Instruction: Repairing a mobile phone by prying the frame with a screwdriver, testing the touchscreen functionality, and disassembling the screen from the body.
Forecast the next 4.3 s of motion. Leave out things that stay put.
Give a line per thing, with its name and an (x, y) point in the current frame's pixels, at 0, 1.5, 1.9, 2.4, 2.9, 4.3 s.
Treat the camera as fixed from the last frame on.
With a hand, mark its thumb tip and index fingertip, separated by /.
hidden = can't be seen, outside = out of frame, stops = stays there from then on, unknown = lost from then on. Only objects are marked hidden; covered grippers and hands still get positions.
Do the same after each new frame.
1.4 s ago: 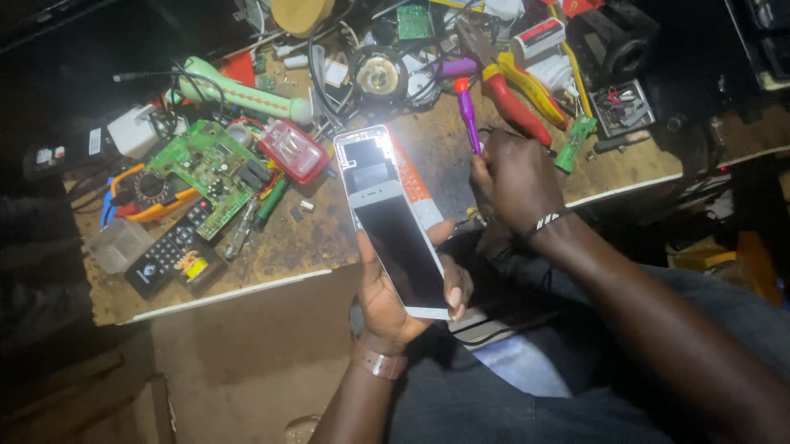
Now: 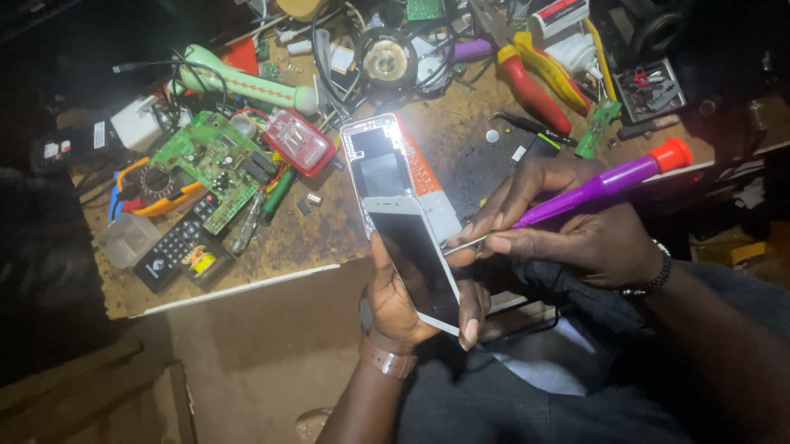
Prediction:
white smartphone: (415, 263) (465, 268) (462, 267) (449, 264) (430, 268) (420, 242)
purple screwdriver with orange cap: (583, 195) (627, 102) (616, 109) (595, 141) (589, 186) (636, 115)
left hand: (367, 244)/(477, 253) (405, 240)/(529, 258) (404, 240)/(527, 259) (394, 238)/(521, 253) (383, 241)/(491, 264) (367, 236)/(478, 212)
right hand: (491, 247)/(503, 231) (574, 110)/(596, 109) (553, 125)/(569, 121) (511, 190)/(525, 176) (492, 251)/(515, 229) (527, 157)/(548, 142)

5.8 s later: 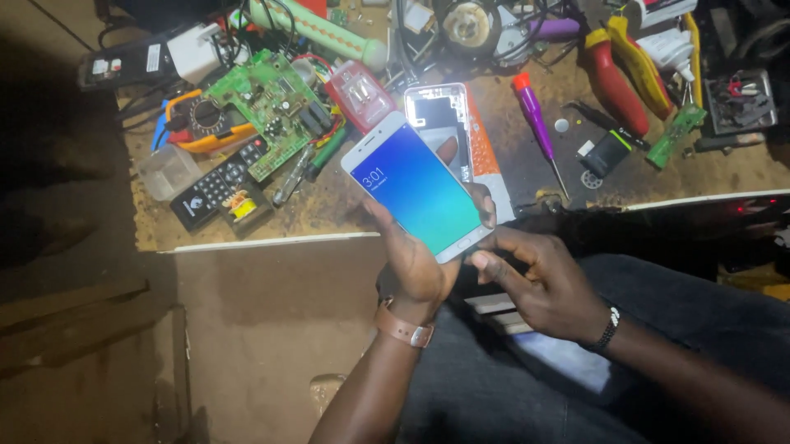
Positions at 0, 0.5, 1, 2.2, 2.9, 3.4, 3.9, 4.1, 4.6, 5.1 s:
white smartphone: (417, 187) (407, 187) (401, 188) (405, 191) (418, 190) (429, 190) (436, 193) (440, 193) (442, 195) (448, 198)
left hand: (366, 204)/(454, 141) (354, 204)/(434, 139) (352, 202)/(423, 137) (358, 207)/(437, 143) (364, 206)/(451, 142) (378, 205)/(467, 148) (375, 213)/(474, 146) (377, 214)/(482, 153) (383, 210)/(447, 168) (386, 207)/(459, 165)
right hand: (474, 257)/(478, 281) (463, 267)/(475, 247) (463, 261)/(471, 253) (465, 264)/(466, 249) (572, 179)/(563, 177) (553, 185)/(547, 190) (552, 184)/(546, 184) (537, 212)/(526, 194) (508, 273)/(480, 251) (517, 251)/(502, 174)

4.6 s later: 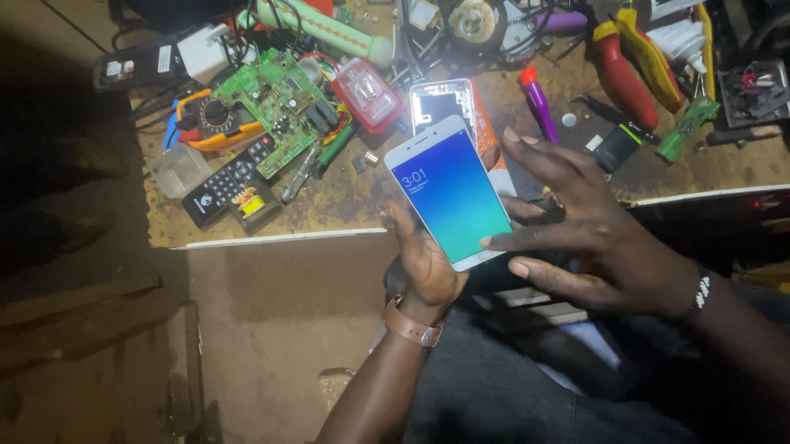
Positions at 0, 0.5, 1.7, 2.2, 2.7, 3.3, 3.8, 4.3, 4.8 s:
white smartphone: (449, 192) (455, 195) (459, 196) (524, 229) (524, 228) (526, 230) (533, 234) (530, 227) (492, 205)
left hand: (390, 207)/(454, 165) (393, 204)/(466, 162) (399, 206)/(469, 170) (465, 213)/(576, 237) (463, 212)/(580, 228) (468, 210)/(574, 234) (475, 211)/(585, 243) (472, 207)/(579, 239) (439, 200)/(507, 174)
right hand: (515, 270)/(486, 248) (524, 248)/(509, 171) (527, 242)/(518, 166) (583, 185)/(543, 224) (580, 187)/(550, 222) (606, 162)/(567, 212) (600, 170)/(587, 232) (598, 168)/(584, 225) (520, 237)/(537, 127)

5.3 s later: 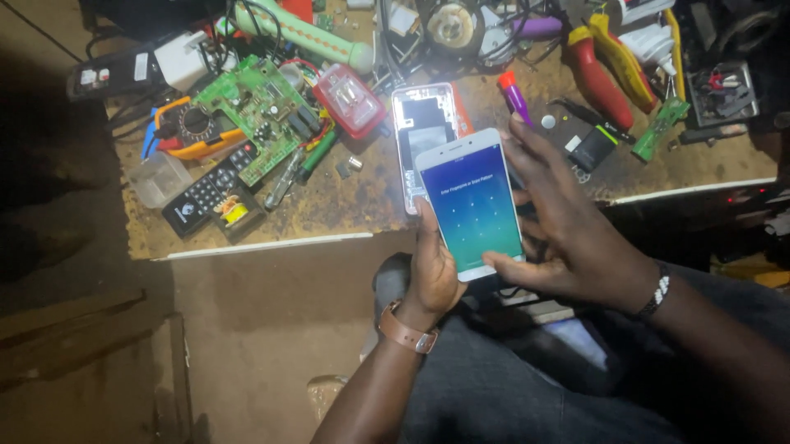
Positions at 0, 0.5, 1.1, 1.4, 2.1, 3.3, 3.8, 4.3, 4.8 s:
left hand: (418, 202)/(479, 174) (414, 198)/(514, 191) (420, 200)/(491, 184) (416, 199)/(526, 191) (404, 204)/(477, 170) (406, 205)/(487, 179) (401, 204)/(492, 176) (399, 203)/(482, 169) (400, 203)/(486, 171)
right hand: (488, 266)/(500, 140) (495, 265)/(505, 129) (532, 187)/(594, 69) (524, 200)/(569, 91) (465, 269)/(494, 165) (471, 263)/(509, 158) (501, 217)/(558, 111) (493, 257)/(476, 226) (509, 222)/(475, 220)

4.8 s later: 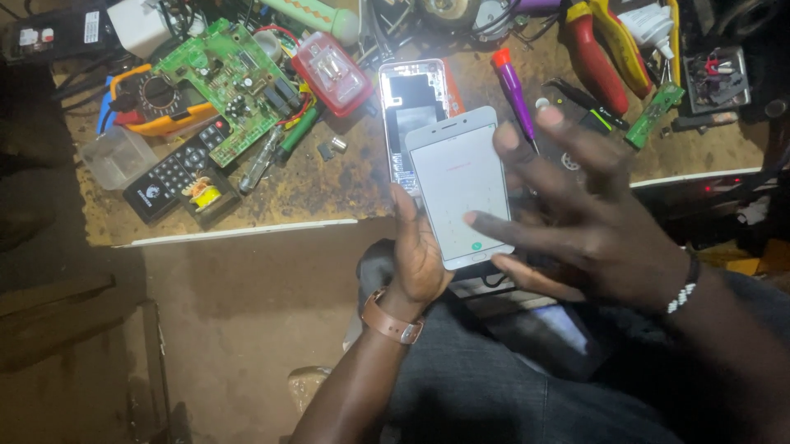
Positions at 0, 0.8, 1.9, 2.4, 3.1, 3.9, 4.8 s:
right hand: (503, 212)/(469, 210) (520, 250)/(502, 209) (488, 279)/(450, 242) (507, 251)/(478, 219) (469, 295)/(442, 251) (513, 267)/(480, 236) (504, 280)/(467, 239)

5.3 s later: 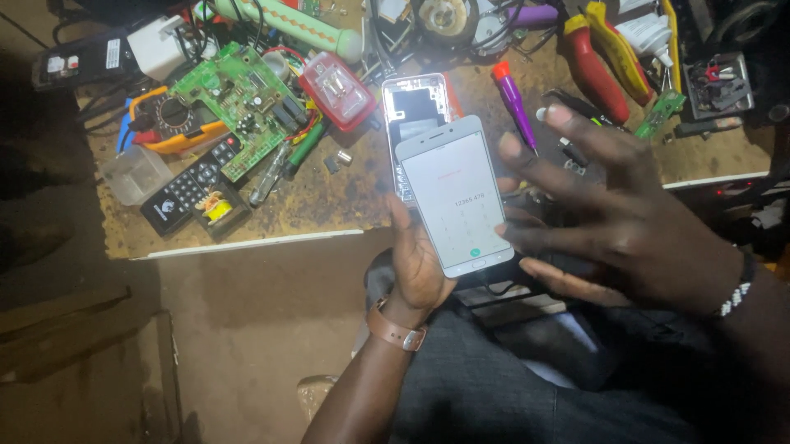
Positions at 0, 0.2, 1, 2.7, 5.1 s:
white smartphone: (454, 196) (454, 195) (453, 195) (461, 201) (481, 191)
left hand: (384, 199)/(485, 165) (384, 198)/(478, 163) (383, 198)/(471, 152) (395, 205)/(508, 182) (433, 188)/(478, 181)
right hand: (523, 256)/(498, 226) (519, 254)/(497, 220) (522, 275)/(492, 245) unknown

